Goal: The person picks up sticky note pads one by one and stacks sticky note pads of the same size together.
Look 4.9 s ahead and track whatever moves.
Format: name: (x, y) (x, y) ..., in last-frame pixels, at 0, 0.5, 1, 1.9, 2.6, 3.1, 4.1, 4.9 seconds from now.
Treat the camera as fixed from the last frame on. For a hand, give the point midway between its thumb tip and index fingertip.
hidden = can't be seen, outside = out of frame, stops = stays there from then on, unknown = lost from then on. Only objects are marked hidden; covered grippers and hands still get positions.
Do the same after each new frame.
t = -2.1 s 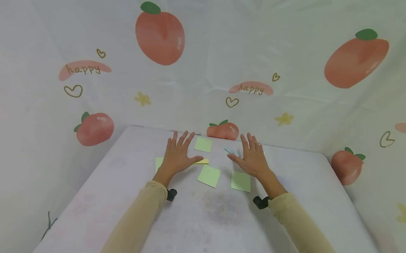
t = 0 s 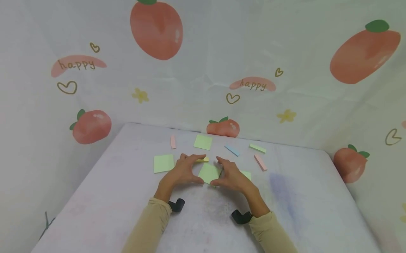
right hand: (212, 171) (210, 174) (210, 174) (211, 176) (213, 167) (214, 171) (219, 176) (234, 173)

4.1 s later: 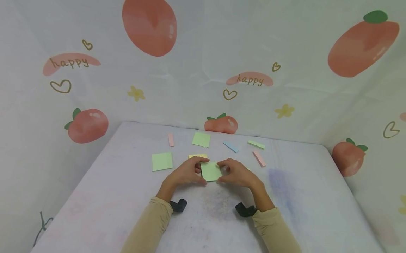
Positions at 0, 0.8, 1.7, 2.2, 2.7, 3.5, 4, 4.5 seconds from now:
green square sticky note pad: (242, 173) (242, 173) (242, 173) (239, 174) (240, 172) (237, 165) (225, 160) (216, 165)
right hand: (217, 174) (233, 170) (240, 176) (240, 177) (241, 174) (241, 161) (228, 157) (218, 164)

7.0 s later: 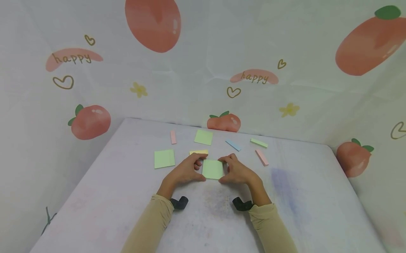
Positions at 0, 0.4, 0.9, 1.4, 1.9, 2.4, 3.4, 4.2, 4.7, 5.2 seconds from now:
green square sticky note pad: (164, 158) (164, 158) (164, 158) (164, 158) (164, 158) (164, 158) (166, 158) (168, 158) (173, 154) (187, 151)
left hand: (205, 169) (206, 169) (205, 163) (196, 155) (176, 153) (163, 156) (160, 157) (160, 159) (167, 155) (182, 152)

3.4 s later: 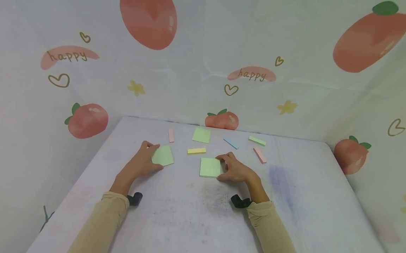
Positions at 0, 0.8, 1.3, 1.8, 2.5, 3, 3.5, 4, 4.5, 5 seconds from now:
green square sticky note pad: (163, 156) (165, 156) (170, 153) (184, 149) (201, 150) (206, 152) (209, 154) (208, 155) (211, 156) (212, 159)
left hand: (157, 156) (158, 157) (165, 153) (180, 151) (199, 152) (204, 153) (206, 155) stops
right hand: (215, 170) (215, 170) (216, 170) (215, 170) (216, 170) (216, 170) (217, 168) (216, 158) (220, 154) (215, 155)

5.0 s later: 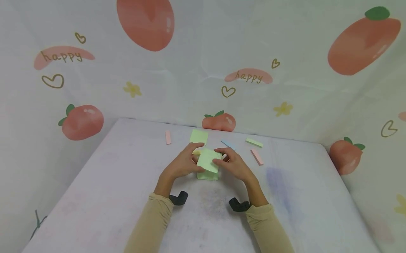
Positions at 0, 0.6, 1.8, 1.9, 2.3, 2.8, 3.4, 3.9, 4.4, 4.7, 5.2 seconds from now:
green square sticky note pad: (209, 160) (208, 160) (208, 160) (208, 161) (208, 165) (208, 168) stops
left hand: (202, 158) (203, 160) (201, 160) (201, 161) (201, 166) (202, 168) (201, 168) (201, 169) (202, 155) (200, 142) (197, 133)
right hand: (213, 157) (211, 162) (210, 162) (210, 163) (210, 167) (211, 169) stops

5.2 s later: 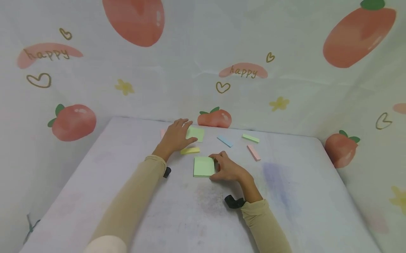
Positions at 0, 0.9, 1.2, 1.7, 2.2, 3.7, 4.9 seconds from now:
green square sticky note pad: (196, 134) (197, 134) (196, 134) (195, 133) (197, 134) (196, 145) (201, 152)
left hand: (192, 130) (194, 133) (192, 133) (192, 132) (192, 131) (191, 141) (196, 148)
right hand: (208, 169) (208, 169) (208, 169) (208, 169) (208, 169) (208, 169) (211, 159)

